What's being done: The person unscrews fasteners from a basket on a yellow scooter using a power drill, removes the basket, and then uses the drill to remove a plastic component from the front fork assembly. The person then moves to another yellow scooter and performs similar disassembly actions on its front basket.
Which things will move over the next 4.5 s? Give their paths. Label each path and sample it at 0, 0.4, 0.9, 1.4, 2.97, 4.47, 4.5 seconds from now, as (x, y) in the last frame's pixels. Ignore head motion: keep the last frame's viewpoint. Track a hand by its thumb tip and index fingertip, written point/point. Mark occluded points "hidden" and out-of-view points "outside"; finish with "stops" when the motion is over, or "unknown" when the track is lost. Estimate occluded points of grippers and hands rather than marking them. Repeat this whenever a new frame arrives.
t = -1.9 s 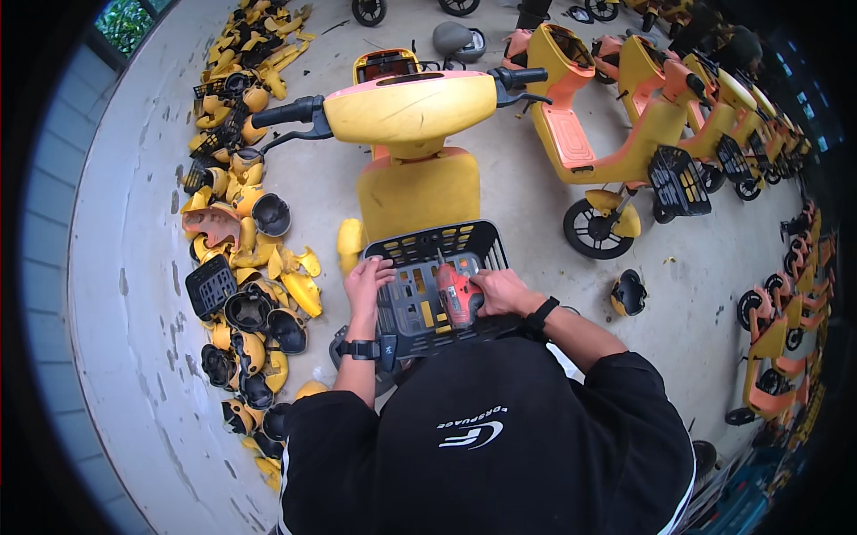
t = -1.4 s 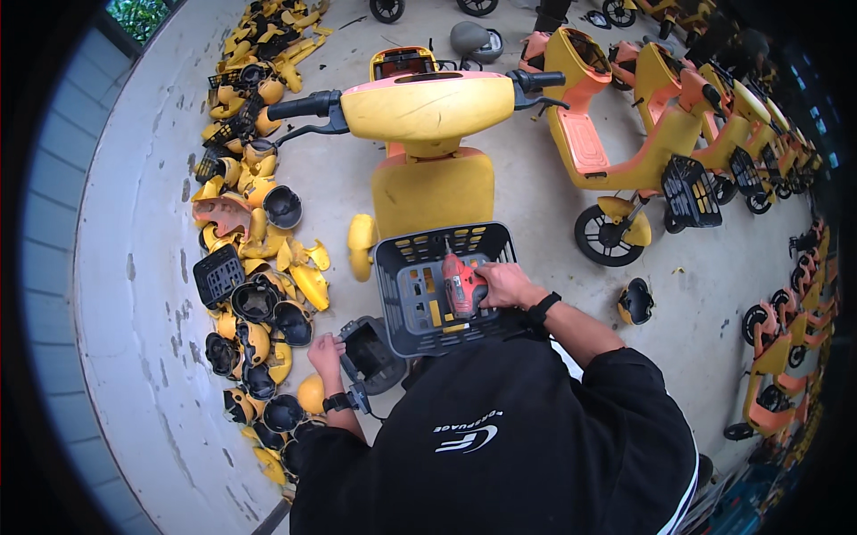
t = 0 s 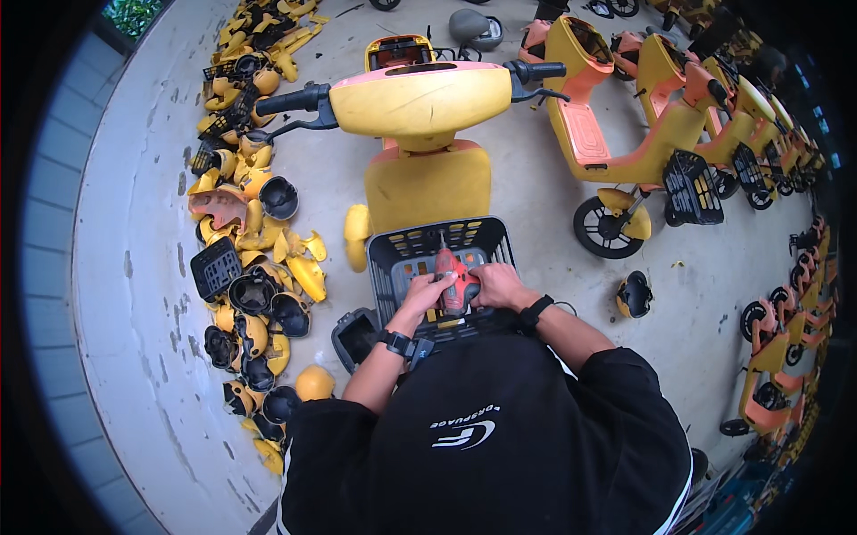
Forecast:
left hand: (456, 274)/(453, 284) (457, 270)/(452, 282) (457, 275)/(454, 284) (455, 285)/(455, 292) (375, 295)/(371, 287) (390, 323)/(377, 311) (390, 323)/(378, 311)

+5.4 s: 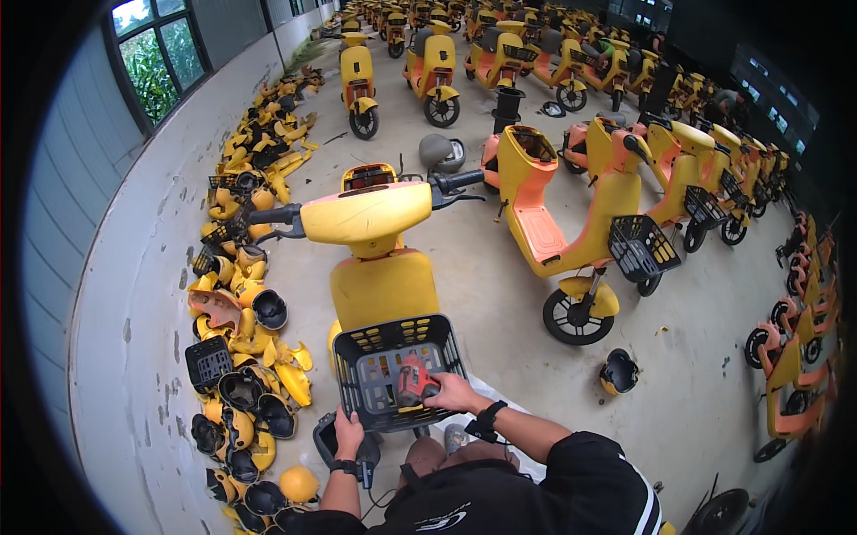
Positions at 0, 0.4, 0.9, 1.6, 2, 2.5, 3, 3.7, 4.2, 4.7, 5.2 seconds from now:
red cordless drill: (415, 381) (416, 379) (415, 381) (425, 373) (435, 381) (433, 377) (436, 379) (436, 377) (441, 385) (415, 391) (408, 386)
right hand: (428, 402)/(431, 383) (428, 401)/(433, 385) (427, 399)/(433, 384) (426, 392)/(437, 386) (433, 392)/(443, 397) (431, 389)/(440, 397) (429, 387)/(438, 394) (429, 388)/(438, 396) (448, 399)/(457, 397) (433, 409)/(433, 390) (429, 402)/(431, 383)

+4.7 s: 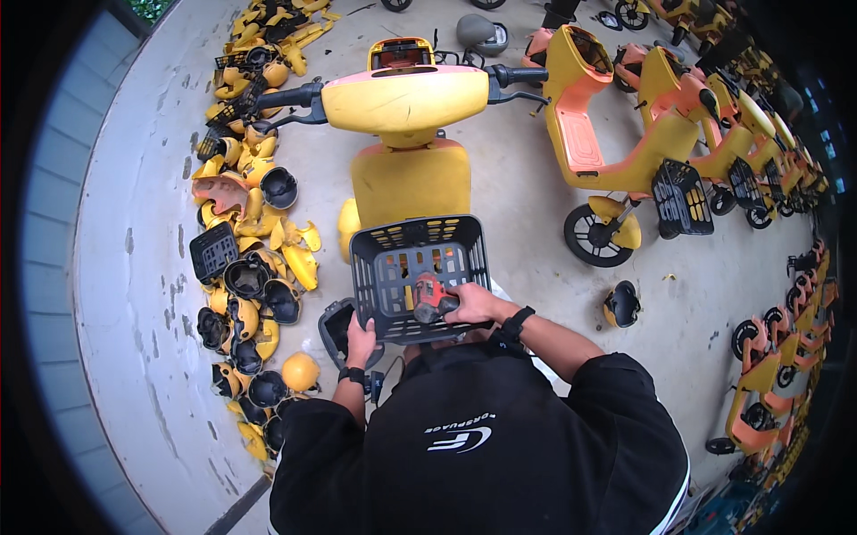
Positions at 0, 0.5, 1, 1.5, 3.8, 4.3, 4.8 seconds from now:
red cordless drill: (433, 297) (424, 289) (428, 289) (422, 297) (380, 317) (360, 326) (417, 301)
left hand: (373, 320)/(366, 307) (374, 321)/(365, 306) (369, 322)/(362, 309) (369, 327)/(364, 314) (387, 311)/(376, 290) (366, 320)/(358, 300) (426, 288)/(429, 285)

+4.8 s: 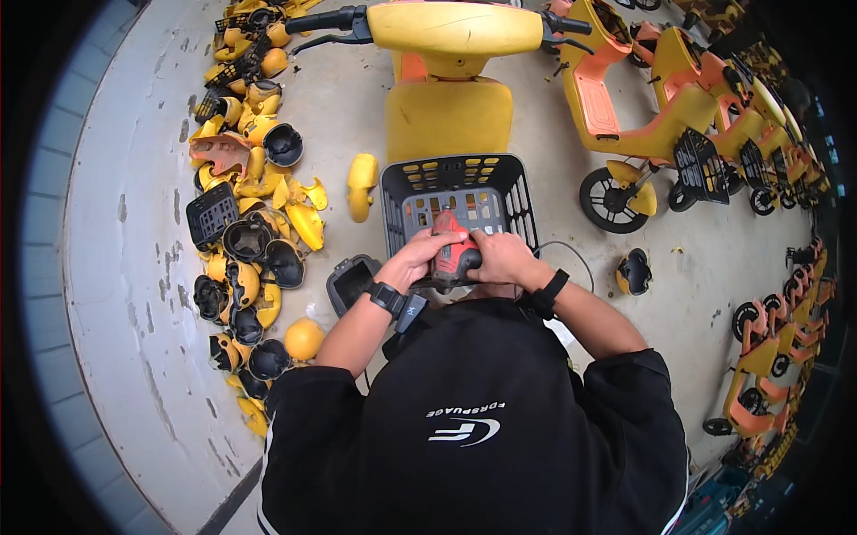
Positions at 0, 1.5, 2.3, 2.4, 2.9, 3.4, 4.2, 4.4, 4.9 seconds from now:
red cordless drill: (453, 247) (468, 238) (467, 241) (469, 244) (476, 240) (473, 254) (475, 236) (514, 239) (572, 280)
black plastic scooter basket: (458, 214) (458, 214) (458, 214) (458, 214) (461, 225) (443, 237) (306, 321) (320, 319) (314, 326)
left hand: (465, 232)/(465, 231) (470, 210)/(471, 229) (444, 201)/(444, 214) (434, 197)/(433, 206) (409, 242)/(405, 231) (398, 274)/(391, 248) (309, 328)/(287, 330) (308, 331)/(292, 330) (320, 333)/(295, 333)
right hand: (474, 273)/(480, 237) (491, 254)/(494, 232) (491, 259)/(496, 238) (491, 261)/(496, 239) (498, 258)/(502, 235) (502, 266)/(498, 240) (495, 254)/(498, 232) (523, 258)/(535, 242) (571, 297)/(586, 290)

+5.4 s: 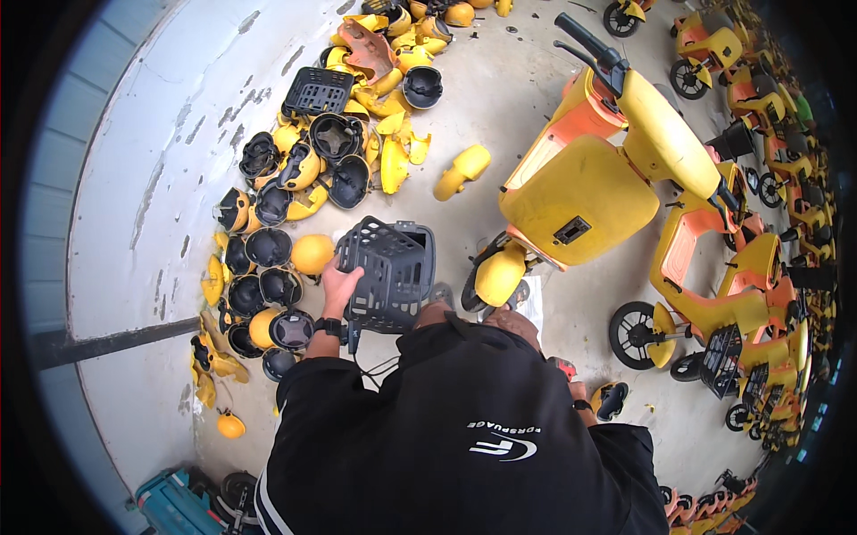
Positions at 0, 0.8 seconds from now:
left hand: (361, 271)/(352, 260) (377, 256)/(362, 230)
right hand: (556, 383)/(571, 386) (537, 396)/(543, 403)

